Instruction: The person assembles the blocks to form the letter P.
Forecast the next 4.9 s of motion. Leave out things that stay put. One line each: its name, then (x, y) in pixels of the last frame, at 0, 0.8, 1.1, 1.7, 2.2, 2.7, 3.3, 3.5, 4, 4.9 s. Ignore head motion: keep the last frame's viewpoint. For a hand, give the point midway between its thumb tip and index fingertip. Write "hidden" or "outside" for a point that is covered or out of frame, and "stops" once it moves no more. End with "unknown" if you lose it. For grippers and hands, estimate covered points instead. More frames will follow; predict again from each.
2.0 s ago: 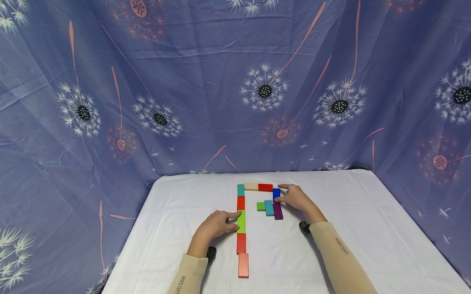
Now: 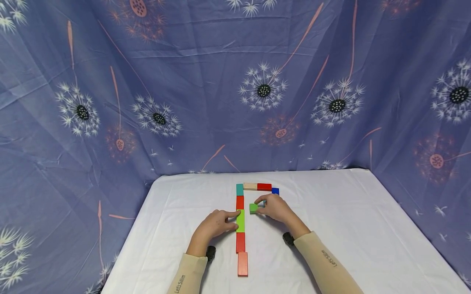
right hand: (256, 210) (250, 214) (251, 213) (258, 205) (267, 205) (269, 209) (268, 212) stops

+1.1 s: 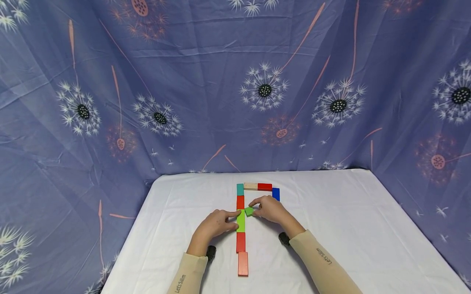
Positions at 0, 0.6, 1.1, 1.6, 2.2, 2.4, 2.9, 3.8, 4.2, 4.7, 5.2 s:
right hand: (251, 213) (259, 205) (268, 205) (269, 209) (269, 212) (270, 215) (269, 212) (267, 213) (274, 206) (281, 213) (282, 213)

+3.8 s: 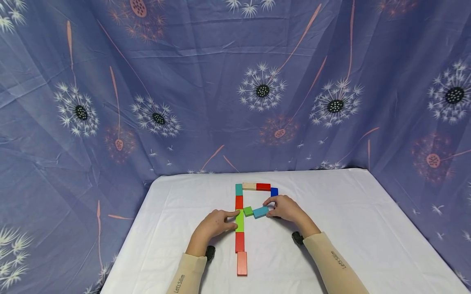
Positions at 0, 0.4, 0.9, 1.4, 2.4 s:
right hand: (266, 213) (272, 206) (280, 213) stops

